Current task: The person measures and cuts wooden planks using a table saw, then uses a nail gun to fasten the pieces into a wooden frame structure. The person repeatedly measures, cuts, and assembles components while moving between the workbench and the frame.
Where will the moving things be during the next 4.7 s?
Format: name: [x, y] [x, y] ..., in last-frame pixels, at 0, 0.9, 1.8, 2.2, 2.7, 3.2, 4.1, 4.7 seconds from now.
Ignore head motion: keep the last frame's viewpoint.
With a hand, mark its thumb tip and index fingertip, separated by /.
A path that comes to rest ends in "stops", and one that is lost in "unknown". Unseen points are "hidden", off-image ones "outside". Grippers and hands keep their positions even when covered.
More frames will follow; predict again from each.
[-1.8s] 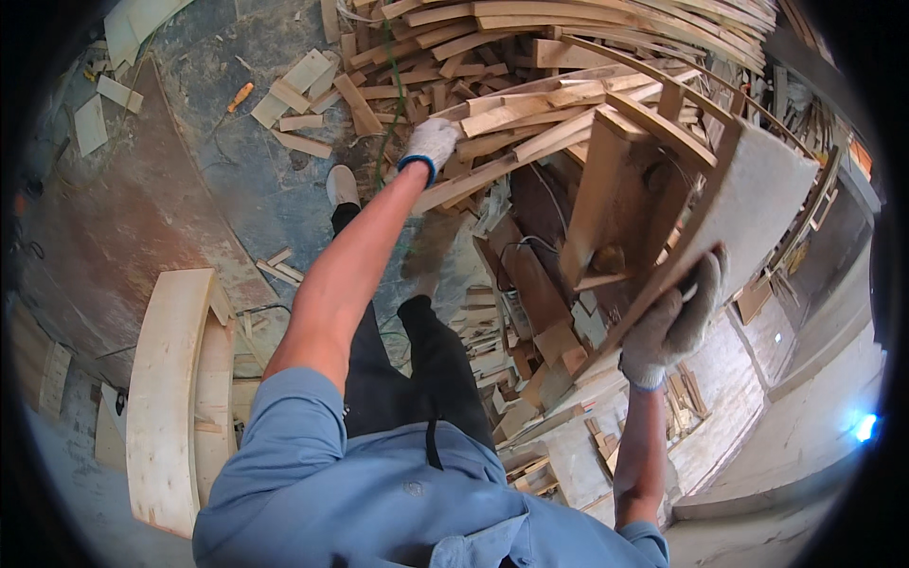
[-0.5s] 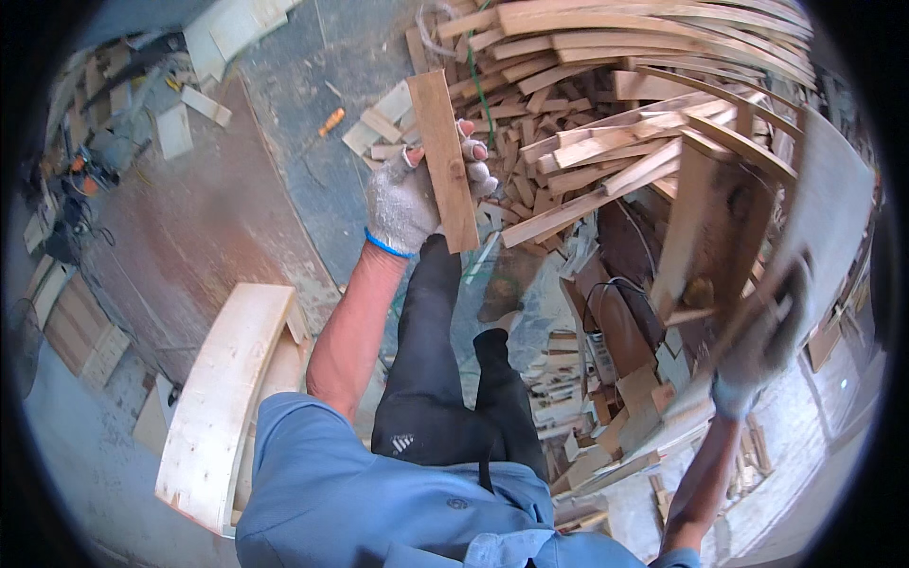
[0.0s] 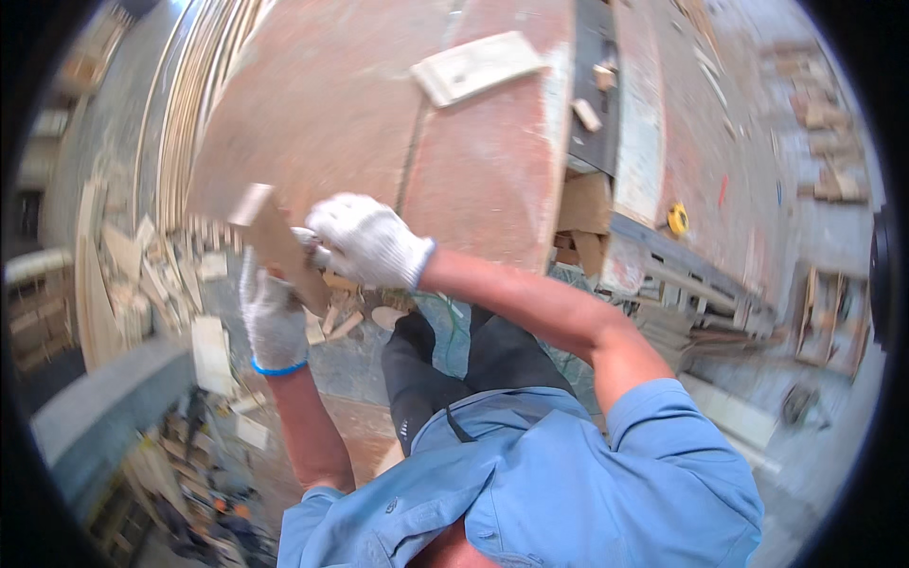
short flat wooden block: [283, 250] [633, 121] [640, 112] [637, 108] [636, 104] [673, 145] hidden hidden
sliding saw table with ruler fence: [689, 156] [762, 202] [747, 196] [748, 183] [747, 186] [744, 194] [714, 177] [708, 155]
left hand: [274, 264]/[282, 222] [624, 134]/[631, 122] [636, 127]/[634, 119] [635, 127]/[636, 115] [633, 122]/[634, 112] [662, 160]/[666, 141] [444, 452]/[432, 456] [469, 93]/[458, 59]
right hand: [332, 245]/[325, 229] [619, 238]/[628, 232] [613, 248]/[624, 230] [621, 245]/[631, 230] [617, 243]/[627, 228] [612, 243]/[619, 227] [627, 216]/[624, 210] [631, 212]/[630, 221]

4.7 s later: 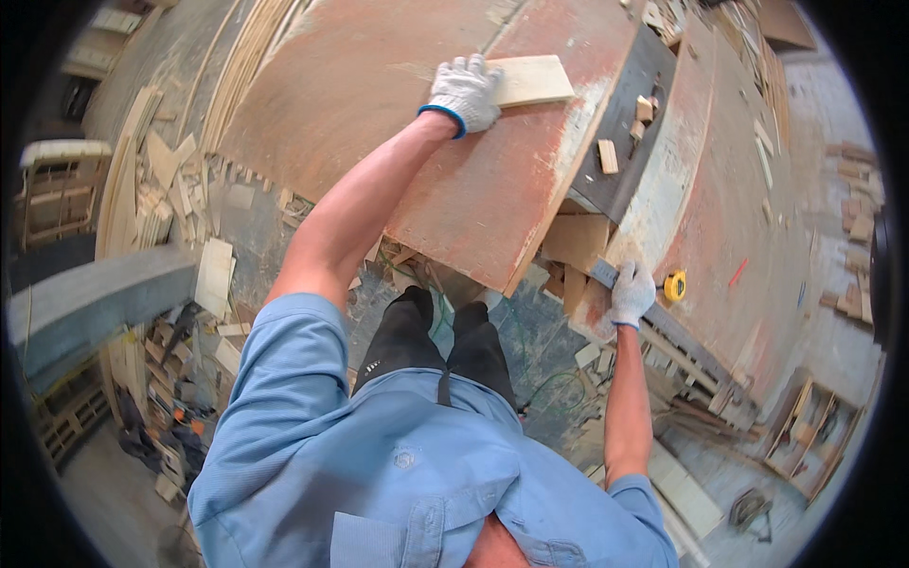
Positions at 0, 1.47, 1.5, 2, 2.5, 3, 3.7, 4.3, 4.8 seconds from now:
wide pale stacked wooden boards: [508, 82] [342, 84] stops
sliding saw table with ruler fence: [717, 227] [653, 250] [653, 250] hidden hidden hidden hidden hidden hidden
long smooth wooden strip: hidden hidden hidden hidden [370, 157] [370, 157] [364, 158] [386, 152] [351, 156]
left hand: [494, 108]/[492, 74] [392, 359]/[395, 362] [391, 347]/[394, 350] [366, 225]/[369, 224] [375, 195]/[378, 194] [414, 205]/[419, 202] [368, 198]/[363, 196] [373, 184]/[371, 184] [353, 192]/[349, 191]
right hand: [628, 261]/[626, 269] [428, 182]/[431, 163] [417, 173]/[420, 153] [414, 139]/[422, 116] [413, 133]/[436, 107] [421, 139]/[452, 110] [523, 180]/[531, 117] [557, 197]/[546, 140] [593, 190]/[605, 140]

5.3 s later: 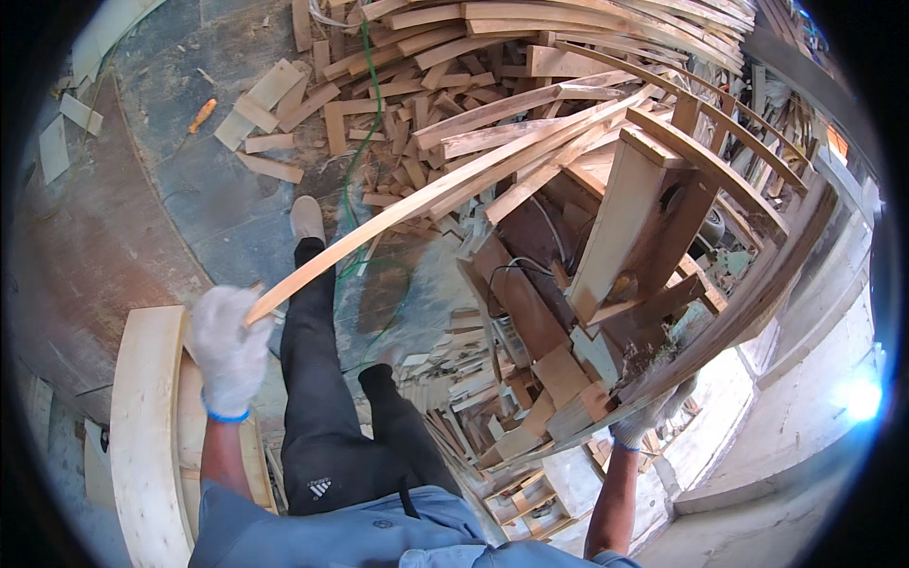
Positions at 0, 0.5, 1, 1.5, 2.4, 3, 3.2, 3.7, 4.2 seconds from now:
long smooth wooden strip: [426, 196] [276, 284] hidden [239, 303] [217, 212] [344, 178] [424, 156] [519, 156] [519, 156]
left hand: [266, 320]/[255, 308] [91, 410]/[101, 380] unknown
right hand: [669, 387]/[687, 366] [665, 356]/[681, 342] [665, 349]/[681, 337] [670, 346]/[683, 334] [675, 350]/[687, 336] [676, 351]/[688, 336] [676, 353]/[689, 337] [682, 367]/[692, 347] [683, 376]/[692, 357]

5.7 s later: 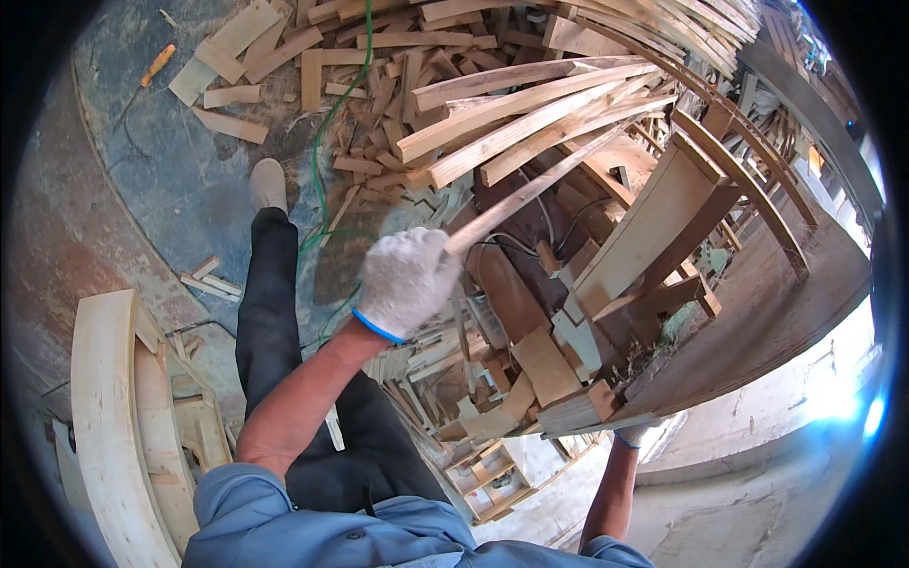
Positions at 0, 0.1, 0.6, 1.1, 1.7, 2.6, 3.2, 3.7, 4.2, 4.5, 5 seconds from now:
long smooth wooden strip: [518, 131] [518, 131] [556, 113] [555, 119] [599, 156] [546, 160] [546, 160] hidden hidden hidden hidden
long wooden strip: [540, 185] [530, 163] [558, 148] [558, 148] [558, 148] [558, 148] hidden hidden hidden hidden hidden
long pale wooden strip: [511, 106] [511, 106] [545, 100] [550, 109] [573, 141] [553, 141] stops
wavy rough-edged wooden strip: hidden hidden hidden hidden hidden [494, 134] [493, 126] [392, 196] [308, 349] [344, 367] [332, 231]
left hand: [445, 256]/[434, 246] [417, 226]/[406, 210] [481, 139]/[465, 130] [482, 149]/[461, 140] [535, 262]/[527, 251] [448, 167]/[433, 171] [448, 145]/[437, 145] [250, 237]/[248, 217] [133, 363]/[142, 356] [126, 372]/[137, 364] [144, 271]/[155, 279]
right hand: [653, 394]/[659, 379] [651, 395]/[656, 380] [645, 397]/[649, 383] [641, 401]/[647, 387] [640, 402]/[646, 389] [645, 412]/[651, 400] [646, 407]/[654, 393] [678, 366]/[685, 346] [675, 344]/[685, 330] stops

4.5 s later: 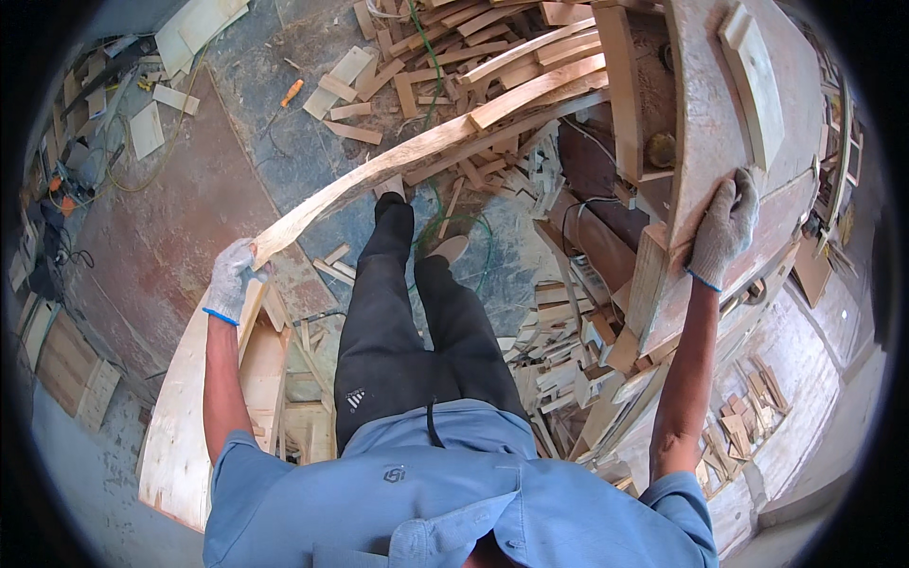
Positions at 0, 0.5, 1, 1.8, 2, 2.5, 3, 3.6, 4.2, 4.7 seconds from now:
wavy rough-edged wooden strip: [398, 159] [418, 151] [464, 108] [464, 108] [464, 108] [464, 108] [464, 108] [464, 108] hidden hidden
long wooden plank with dark knot: hidden hidden hidden [594, 58] [588, 59] [587, 65] [563, 74] [506, 131] [395, 171] [211, 304]
left hand: [251, 242]/[262, 246] [283, 221]/[292, 228] [415, 147]/[409, 154] [547, 69]/[553, 70] [556, 69]/[558, 68] [555, 95]/[563, 102] [517, 130]/[520, 135] [355, 247]/[363, 250] [200, 349]/[212, 339] [123, 454]/[105, 423]
right hand: [730, 183]/[737, 173] [736, 187]/[743, 176] [751, 196]/[755, 181] [755, 310]/[763, 298] [753, 328]/[760, 317] [754, 344]/[761, 333] [756, 342]/[766, 332] [749, 326]/[766, 313] [588, 186]/[595, 162] [353, 132]/[377, 145]

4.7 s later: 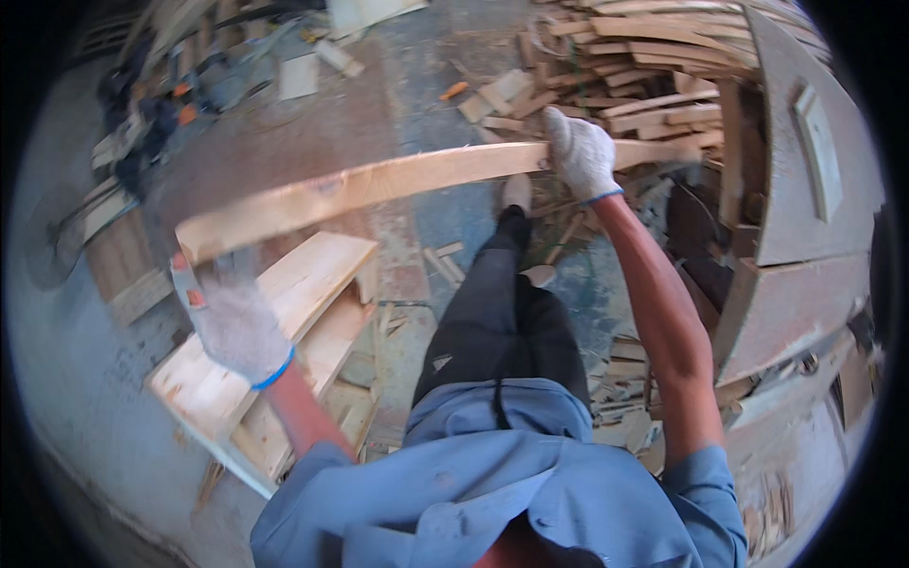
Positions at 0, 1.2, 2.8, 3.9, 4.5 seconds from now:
long wooden plank with dark knot: [440, 169] [736, 237] [698, 488] [673, 468] [664, 468]
left hand: [192, 296]/[192, 257] [726, 222]/[746, 252] [733, 449]/[723, 451] [686, 451]/[681, 450] [679, 454]/[675, 451]
right hand: [543, 122]/[552, 142] [598, 383]/[582, 376] [594, 516]/[610, 518] [545, 531]/[554, 532] [505, 529]/[510, 533]

